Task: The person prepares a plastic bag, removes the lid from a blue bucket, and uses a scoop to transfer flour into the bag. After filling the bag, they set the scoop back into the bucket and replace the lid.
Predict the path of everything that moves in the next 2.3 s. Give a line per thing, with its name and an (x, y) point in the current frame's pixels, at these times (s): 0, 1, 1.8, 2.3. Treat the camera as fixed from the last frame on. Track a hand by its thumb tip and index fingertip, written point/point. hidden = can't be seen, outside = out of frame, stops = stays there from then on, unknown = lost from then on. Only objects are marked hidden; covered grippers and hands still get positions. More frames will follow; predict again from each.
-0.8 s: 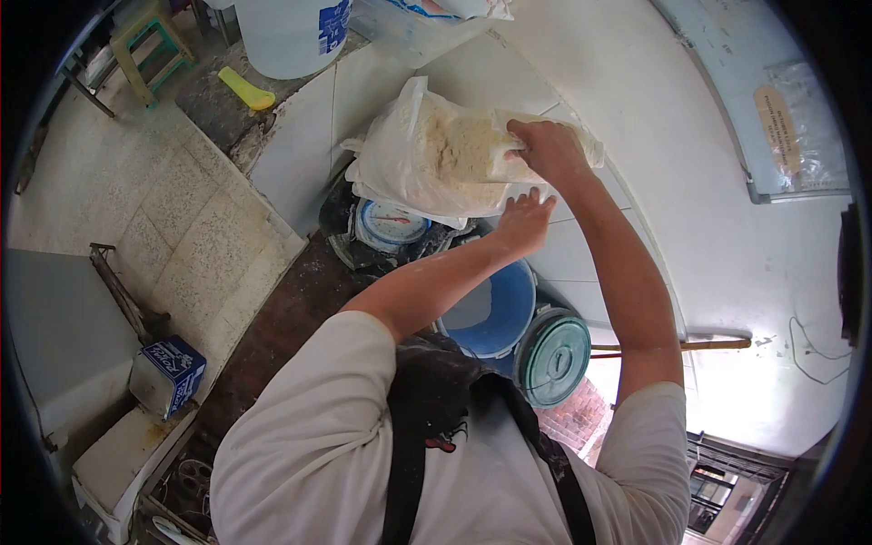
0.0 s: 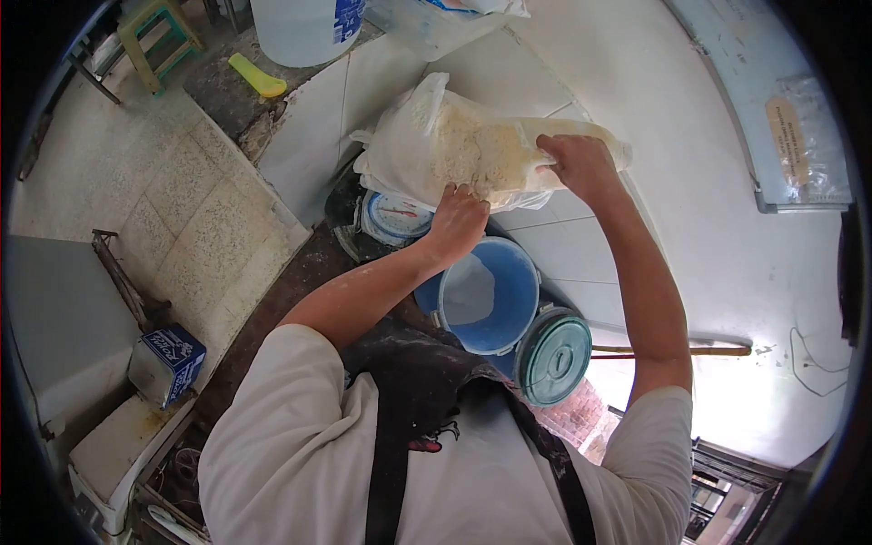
translucent plastic scoop: (552, 153) (519, 156) (596, 275) (525, 275)
white plastic bag of flour: (439, 150) (446, 156) (484, 157) (486, 161)
left hand: (478, 213)/(478, 212) (478, 224)/(480, 221) (456, 206)/(462, 189) (457, 122)/(433, 105)
right hand: (543, 167)/(547, 149) (558, 173)/(570, 159) (608, 303)/(612, 297) (558, 222)/(574, 213)

